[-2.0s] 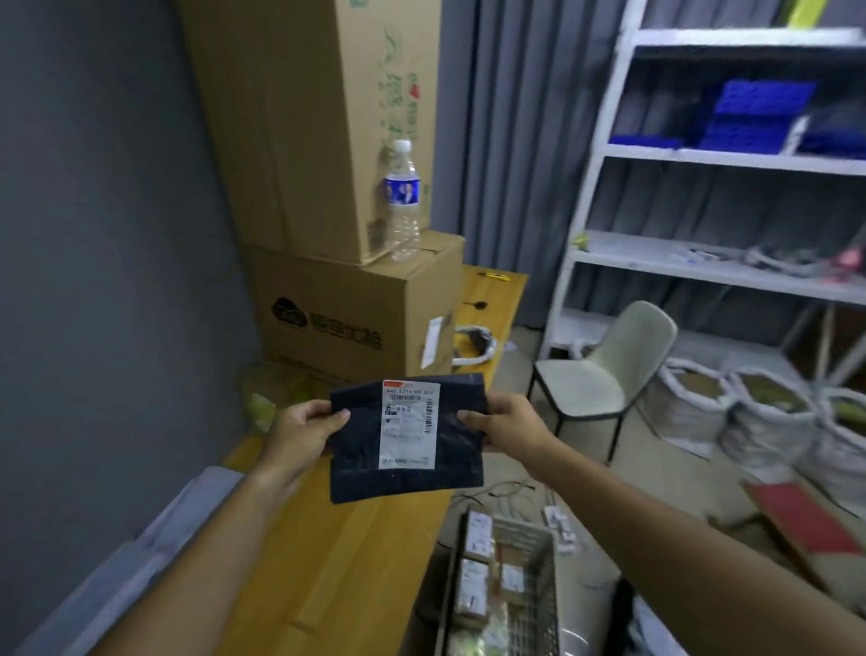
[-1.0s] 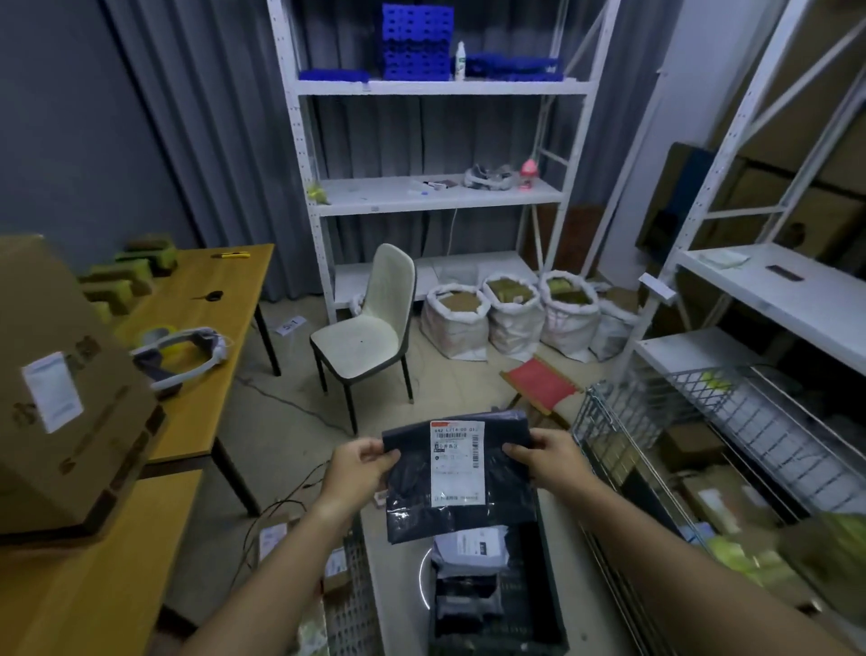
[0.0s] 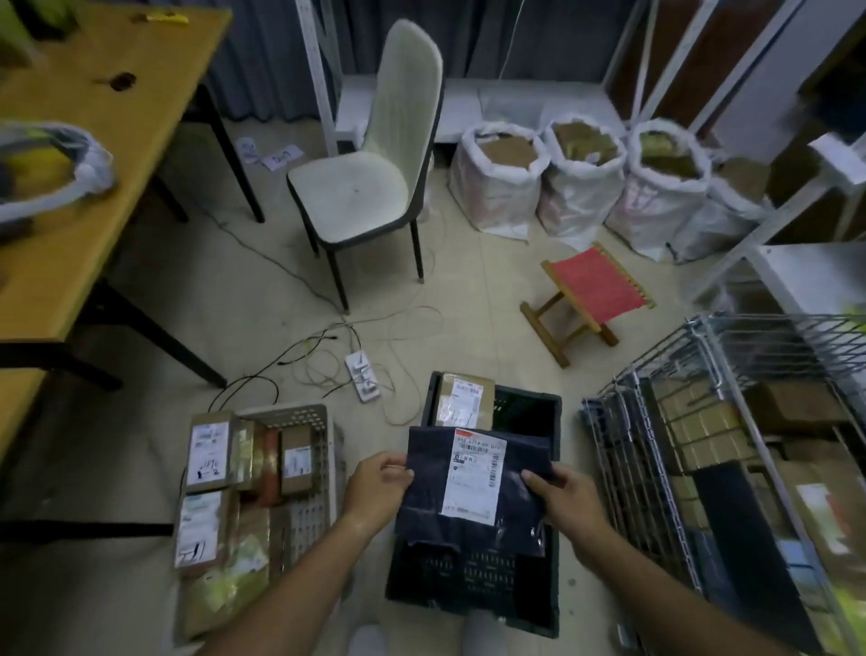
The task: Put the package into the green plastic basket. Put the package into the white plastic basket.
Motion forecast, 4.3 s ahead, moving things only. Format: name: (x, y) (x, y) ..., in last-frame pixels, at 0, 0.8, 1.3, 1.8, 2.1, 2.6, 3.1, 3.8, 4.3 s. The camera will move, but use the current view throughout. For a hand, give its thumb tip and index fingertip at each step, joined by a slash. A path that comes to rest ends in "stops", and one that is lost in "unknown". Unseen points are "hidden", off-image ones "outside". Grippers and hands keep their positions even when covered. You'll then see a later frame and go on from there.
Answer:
black plastic mailer with white label: (476, 488) (457, 488) stops
left hand: (406, 476)/(415, 469) (407, 513)/(408, 511) (402, 526)/(402, 533) (408, 522)/(397, 509) (295, 600)/(281, 568) unknown
right hand: (521, 477)/(518, 470) (486, 475)/(486, 476) (497, 474)/(511, 468) (501, 497)/(497, 477) (424, 547)/(419, 502) unknown

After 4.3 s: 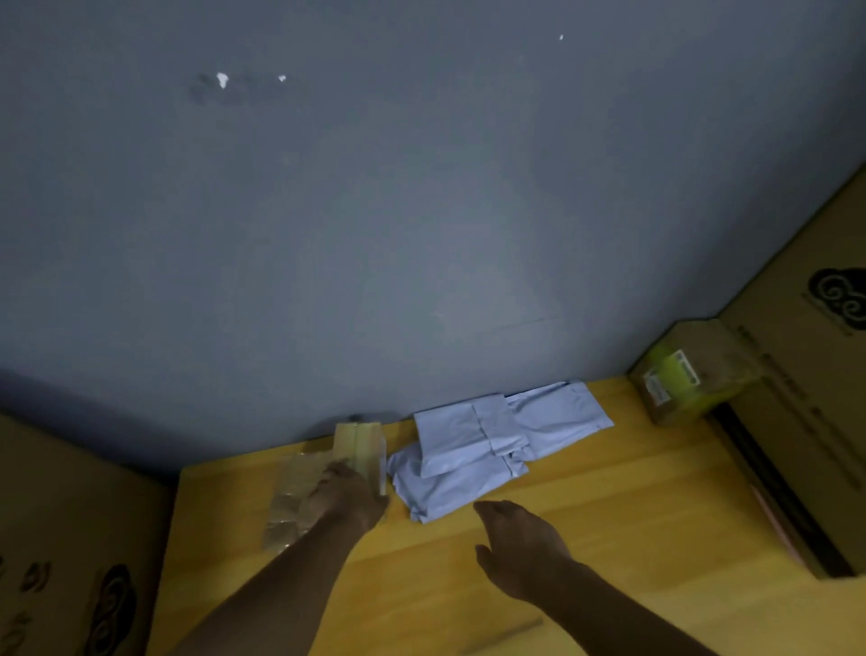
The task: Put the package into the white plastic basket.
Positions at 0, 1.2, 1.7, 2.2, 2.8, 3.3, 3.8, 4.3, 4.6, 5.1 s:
flat brown box with blue-marked label: (360, 454) (722, 456) outside outside outside outside outside outside outside outside
left hand: (392, 489)/(321, 465) (800, 647)/(622, 442) outside/(808, 484) (865, 578)/outside outside outside outside outside outside outside
right hand: (476, 541)/(476, 499) (788, 508)/(734, 452) outside outside outside outside outside outside outside outside

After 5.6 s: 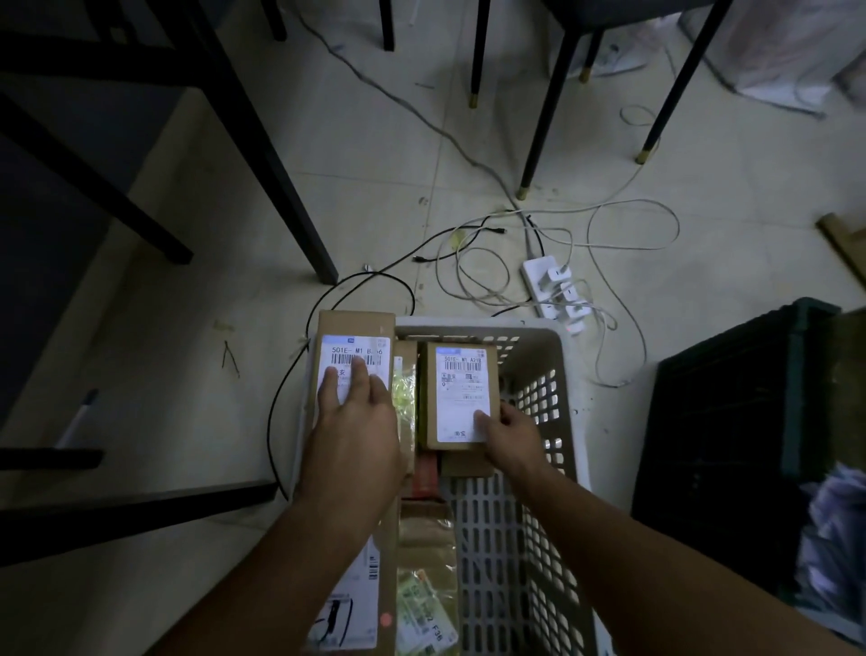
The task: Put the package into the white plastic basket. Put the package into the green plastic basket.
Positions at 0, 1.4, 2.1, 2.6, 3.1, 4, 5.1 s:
flat brown box with blue-marked label: (461, 395) (480, 404) stops
left hand: (388, 426)/(378, 359) (364, 465)/(362, 401) unknown
right hand: (480, 416)/(478, 407) (517, 428)/(518, 395) unknown

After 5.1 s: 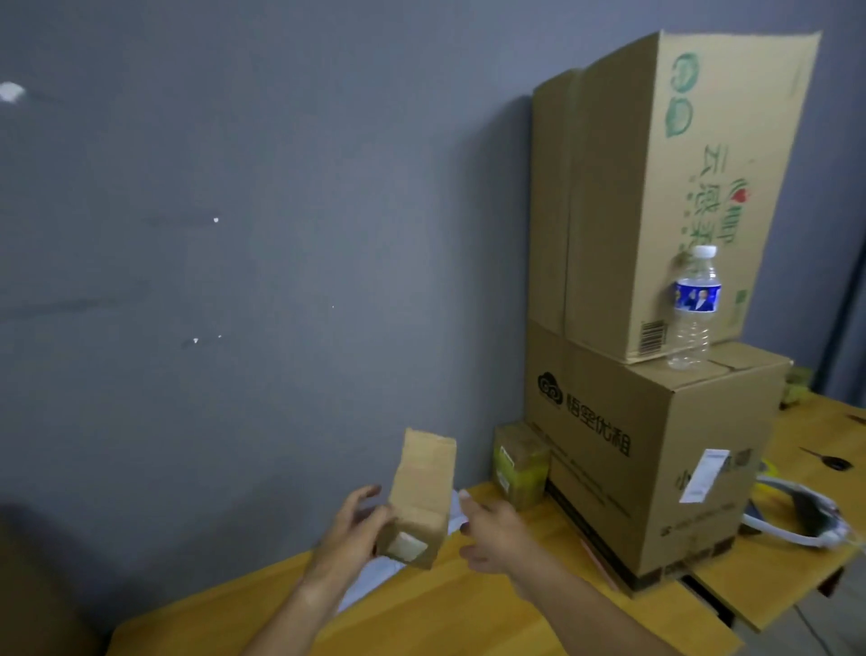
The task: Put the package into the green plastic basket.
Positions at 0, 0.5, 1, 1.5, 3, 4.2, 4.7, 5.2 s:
small taped brown box marked 2-3: (418, 496) (444, 457) (441, 446) (499, 490) hidden outside outside outside
left hand: (395, 505)/(389, 495) (415, 464)/(390, 438) (442, 492)/(414, 440) (466, 489)/(473, 475) unknown
right hand: (454, 496)/(464, 540) (441, 468)/(451, 474) (434, 450)/(441, 457) (496, 491)/(500, 492) unknown

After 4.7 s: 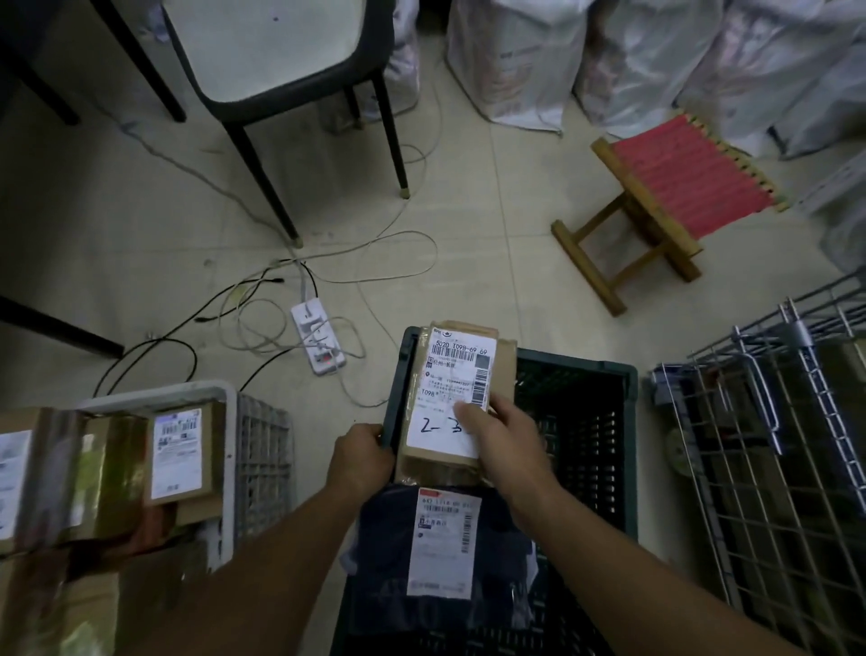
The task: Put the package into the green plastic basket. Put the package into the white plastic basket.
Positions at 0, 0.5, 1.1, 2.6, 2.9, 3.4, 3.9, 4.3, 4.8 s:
left hand: (387, 449)/(395, 446) (365, 439)/(350, 397) unknown
right hand: (460, 408)/(456, 392) (473, 405)/(492, 400) unknown

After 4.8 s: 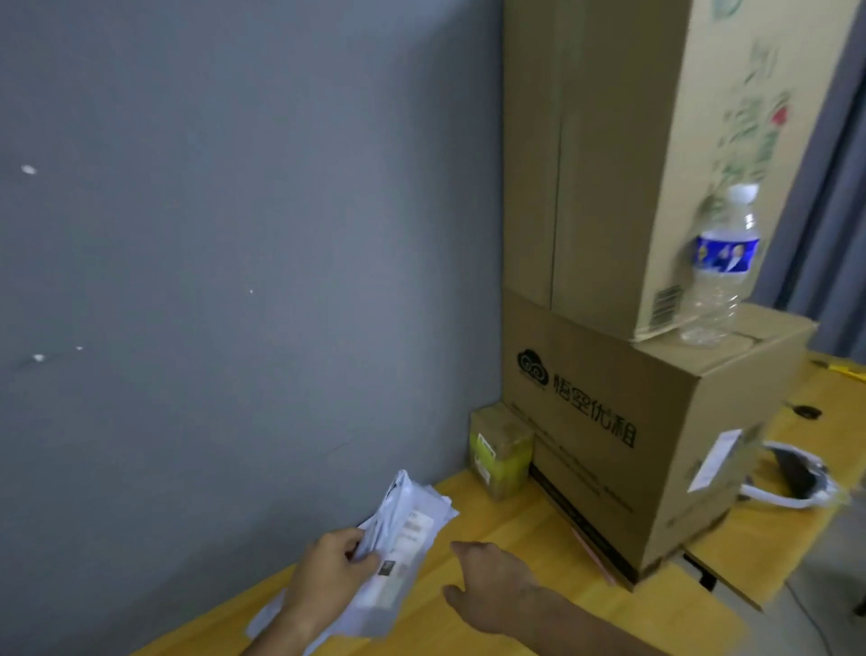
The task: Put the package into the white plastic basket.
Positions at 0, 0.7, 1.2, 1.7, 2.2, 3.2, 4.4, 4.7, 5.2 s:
gray plastic mailer labeled 231: (392, 555) (427, 579) (372, 617) outside outside outside outside outside outside
left hand: (378, 558)/(359, 572) (382, 594)/(394, 594) outside/(336, 626) outside outside outside outside outside outside
right hand: (442, 584)/(456, 552) (458, 592)/(458, 574) (397, 633)/(401, 610) outside unknown

